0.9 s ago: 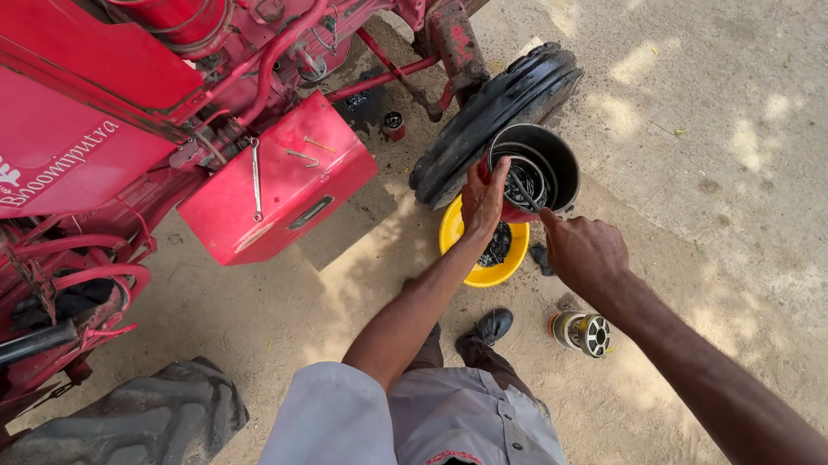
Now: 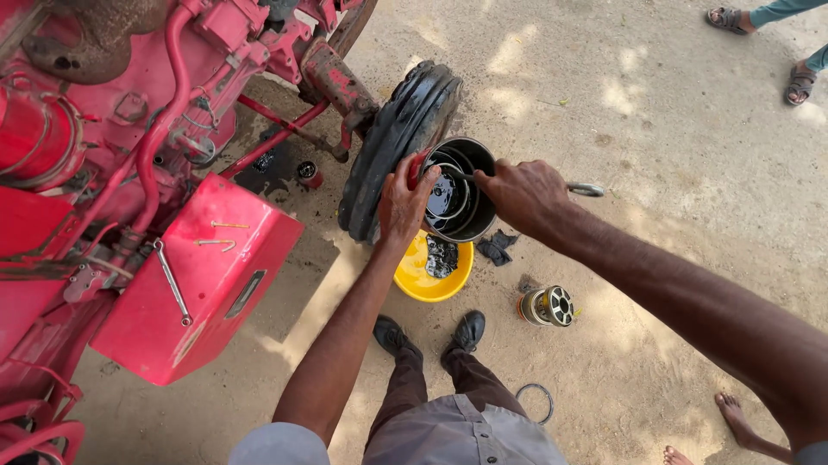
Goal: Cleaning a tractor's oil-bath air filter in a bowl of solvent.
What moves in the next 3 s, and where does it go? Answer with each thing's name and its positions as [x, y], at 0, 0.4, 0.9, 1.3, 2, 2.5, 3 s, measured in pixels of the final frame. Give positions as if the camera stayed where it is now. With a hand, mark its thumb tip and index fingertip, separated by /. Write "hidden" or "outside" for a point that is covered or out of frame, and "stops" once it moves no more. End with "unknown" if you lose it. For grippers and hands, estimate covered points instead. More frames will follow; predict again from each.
red and black filter oil cup: [455, 190] [456, 197] [442, 223] [441, 232] [436, 242] stops
long metal tool with curved end: [471, 178] [462, 208] [442, 240] [446, 237] [441, 256] [448, 241] [441, 251]
left hand: [437, 169]/[415, 154] [436, 184]/[418, 175] [431, 216]/[417, 207] [435, 224]/[420, 213] [429, 234]/[417, 221] stops
right hand: [493, 200]/[478, 183] [480, 226]/[467, 206] [459, 245]/[448, 235] [455, 250]/[448, 239] [448, 263]/[441, 255] [459, 250]/[452, 242] [452, 262]/[444, 252]

